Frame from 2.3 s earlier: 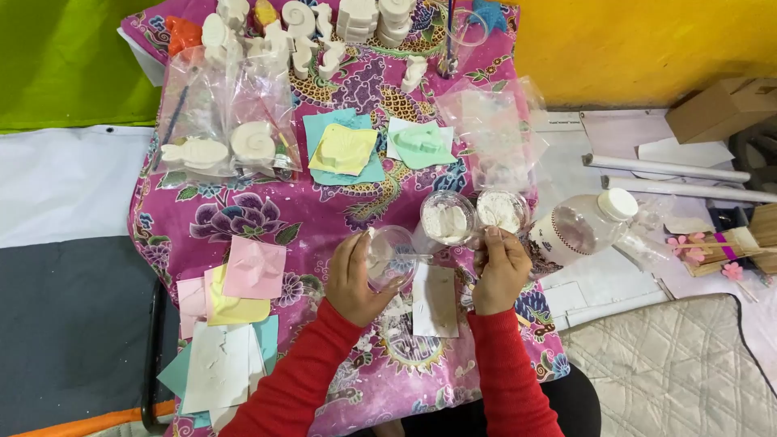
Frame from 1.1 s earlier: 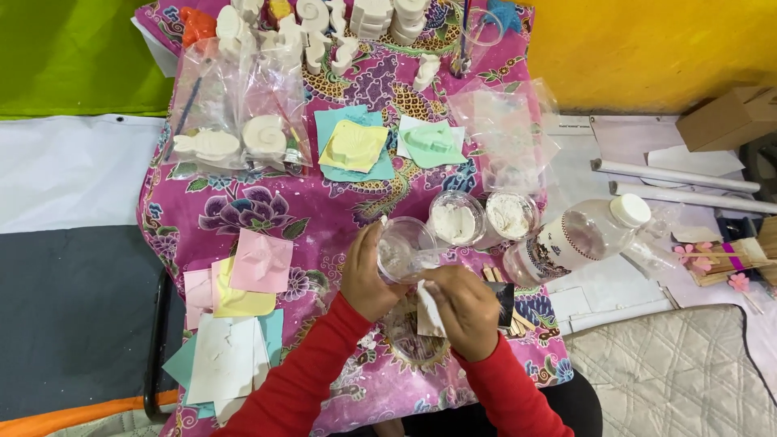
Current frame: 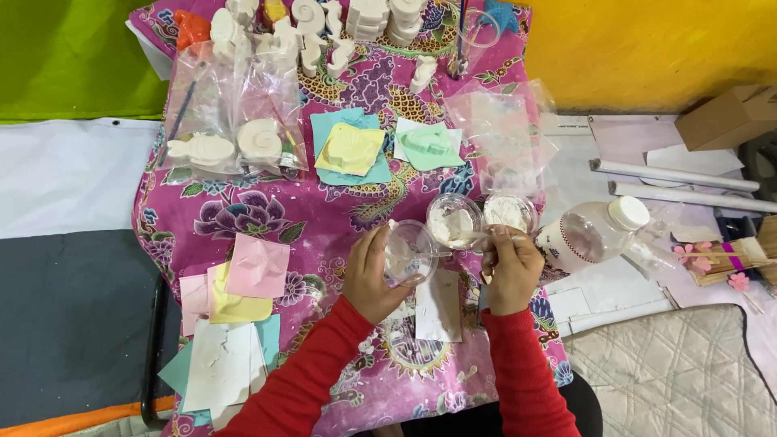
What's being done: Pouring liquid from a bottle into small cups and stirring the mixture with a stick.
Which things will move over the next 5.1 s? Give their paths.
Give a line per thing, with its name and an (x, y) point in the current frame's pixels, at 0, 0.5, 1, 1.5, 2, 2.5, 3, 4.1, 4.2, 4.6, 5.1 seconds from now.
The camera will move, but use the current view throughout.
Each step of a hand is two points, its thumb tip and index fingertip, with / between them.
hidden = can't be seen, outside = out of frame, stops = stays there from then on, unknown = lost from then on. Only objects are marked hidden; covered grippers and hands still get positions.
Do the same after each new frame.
clear plastic mixing cup: (407, 251) (406, 252) (405, 252) (402, 251) (405, 253) (405, 253) (403, 253) (391, 248) (387, 247) (395, 260) (369, 290)
clear plastic spoon: (474, 238) (475, 239) (454, 241) (441, 253) (463, 236) (470, 239) (471, 241) (471, 237) (473, 245) stops
left hand: (419, 275)/(388, 232) (418, 277)/(385, 232) (414, 274)/(381, 231) (415, 275)/(380, 229) (416, 274)/(382, 231) (413, 275)/(381, 233) (414, 275)/(379, 231) (405, 272)/(367, 221) (401, 271)/(361, 221) (411, 286)/(375, 235) (391, 321)/(349, 260)
right hand: (501, 230)/(491, 233) (517, 234)/(508, 236) (517, 248)/(505, 258) (505, 266)/(491, 270) (484, 225)/(479, 232) (498, 230)/(486, 237) (514, 236)/(503, 239) (493, 234)/(486, 234) (473, 236)/(483, 229) (544, 263)/(644, 262) (533, 246)/(623, 239)

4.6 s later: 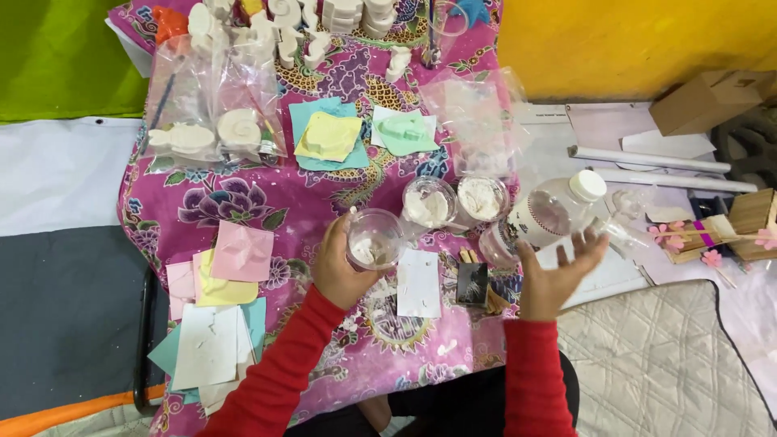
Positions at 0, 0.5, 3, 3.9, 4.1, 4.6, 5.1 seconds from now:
clear plastic mixing cup: (374, 239) (349, 266) (325, 287) (325, 287) (325, 287) (340, 287) (337, 289)
clear plastic bottle with label: (544, 216) (544, 217) (417, 414) (415, 350) (429, 342) (432, 328) (429, 325)
white bottle cap: (589, 185) (591, 184) (384, 414) (241, 274) (250, 305) hidden hidden
left hand: (390, 263)/(353, 216) (370, 294)/(329, 238) (388, 423)/(428, 376) (274, 267)/(261, 247) (293, 297)/(293, 276) (322, 311)/(324, 302) (322, 310)/(321, 310)
right hand: (515, 238)/(604, 231) (506, 223)/(587, 212) outside/(457, 422) (396, 391)/(447, 301) (414, 387)/(458, 297) (433, 372)/(457, 285) (445, 376)/(455, 284)

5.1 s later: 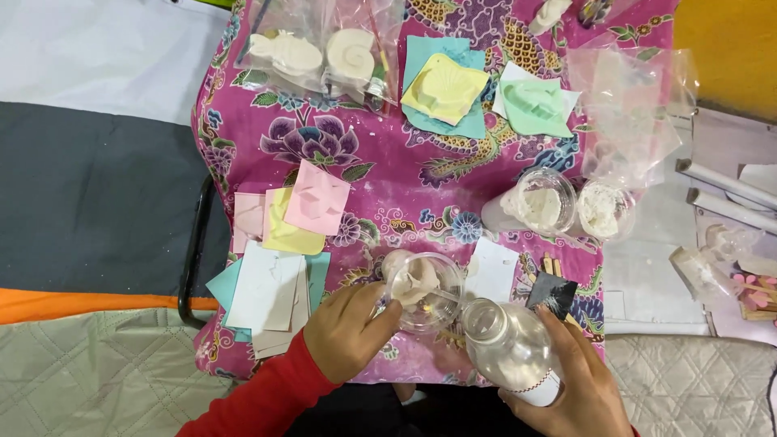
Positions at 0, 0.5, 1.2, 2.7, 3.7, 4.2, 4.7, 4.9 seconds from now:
clear plastic mixing cup: (424, 289) (423, 287) (423, 285) (424, 281) (426, 285) (415, 271) stops
clear plastic bottle with label: (511, 352) (507, 348) (505, 345) (505, 340) (512, 346) (519, 360) (484, 392) (485, 408)
white bottle cap: hidden hidden hidden hidden hidden (337, 324) (460, 403) outside
left hand: (392, 298)/(395, 302) (400, 298)/(395, 300) (398, 294)/(397, 299) (388, 295)/(397, 297) (395, 302)/(402, 283) (382, 321)/(362, 276) (458, 421)/(460, 319) outside/(504, 363)
right hand: (504, 400)/(543, 308) (510, 397)/(543, 302) (517, 394)/(539, 298) (510, 394)/(538, 293) (499, 397)/(548, 305) (495, 403)/(559, 320) (460, 435)/(526, 348) (455, 436)/(526, 360)

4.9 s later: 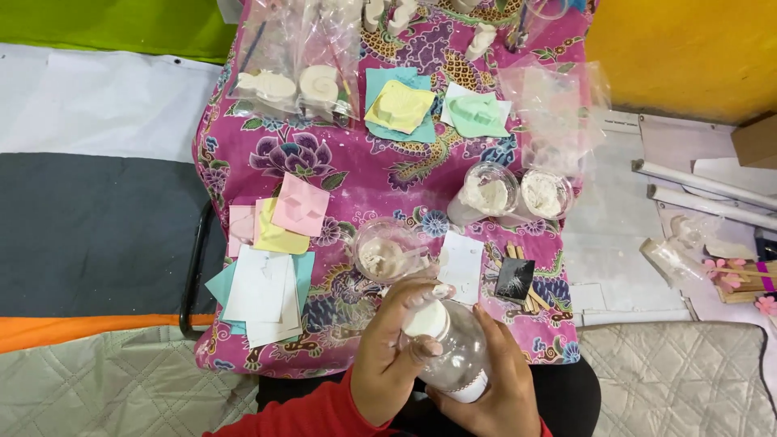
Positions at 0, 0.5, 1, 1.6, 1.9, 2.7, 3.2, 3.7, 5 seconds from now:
clear plastic mixing cup: (385, 251) (385, 251) (385, 251) (385, 251) (385, 251) (373, 252) (386, 255) (397, 252) (402, 260)
clear plastic bottle with label: (449, 356) hidden hidden (668, 251) (607, 232) (606, 227) (603, 221) stops
white bottle cap: (425, 320) outside (656, 315) (745, 237) (658, 213) (658, 196) (670, 195) stops
left hand: (431, 338)/(442, 287) outside outside (405, 321)/(365, 229) (391, 303)/(326, 221) (389, 289)/(328, 222) (409, 271)/(376, 217) (420, 269)/(402, 230) (419, 292)/(392, 230)

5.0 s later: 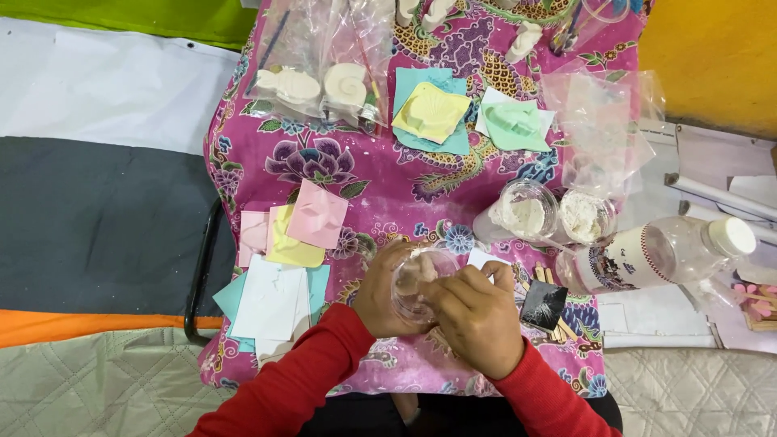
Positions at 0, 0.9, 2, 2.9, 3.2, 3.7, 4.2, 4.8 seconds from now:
right hand: (430, 286)/(419, 285) (429, 294)/(416, 294) (431, 287)/(428, 284) (438, 285)/(427, 287) (428, 289)/(426, 295) (424, 292)/(427, 298) (439, 284)/(437, 283) (450, 294)/(444, 291)

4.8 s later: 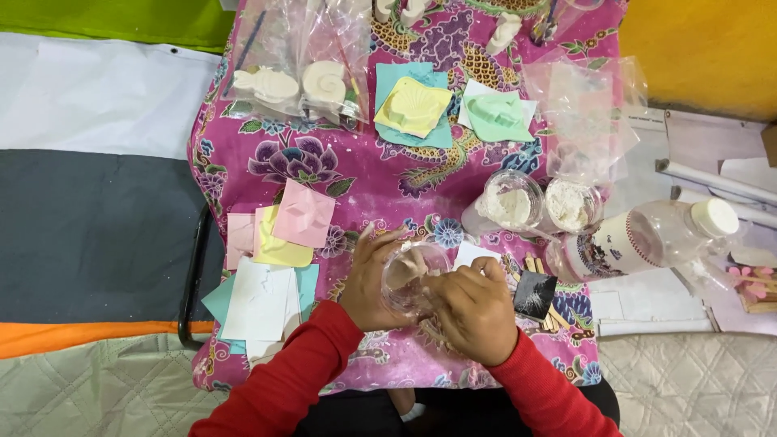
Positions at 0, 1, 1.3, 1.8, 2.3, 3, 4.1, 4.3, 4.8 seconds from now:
small stirring stick: (415, 271) (412, 275) (408, 276) (400, 276) (411, 267) (402, 276) (409, 279) (416, 262) (408, 261)
right hand: (436, 287)/(429, 285) (423, 281)/(424, 291) (417, 285)/(423, 289) (417, 287)/(408, 290) (409, 283)/(411, 285) (404, 284)/(407, 294) (412, 293)/(419, 290) (413, 294)/(426, 293) (410, 280)/(418, 282)

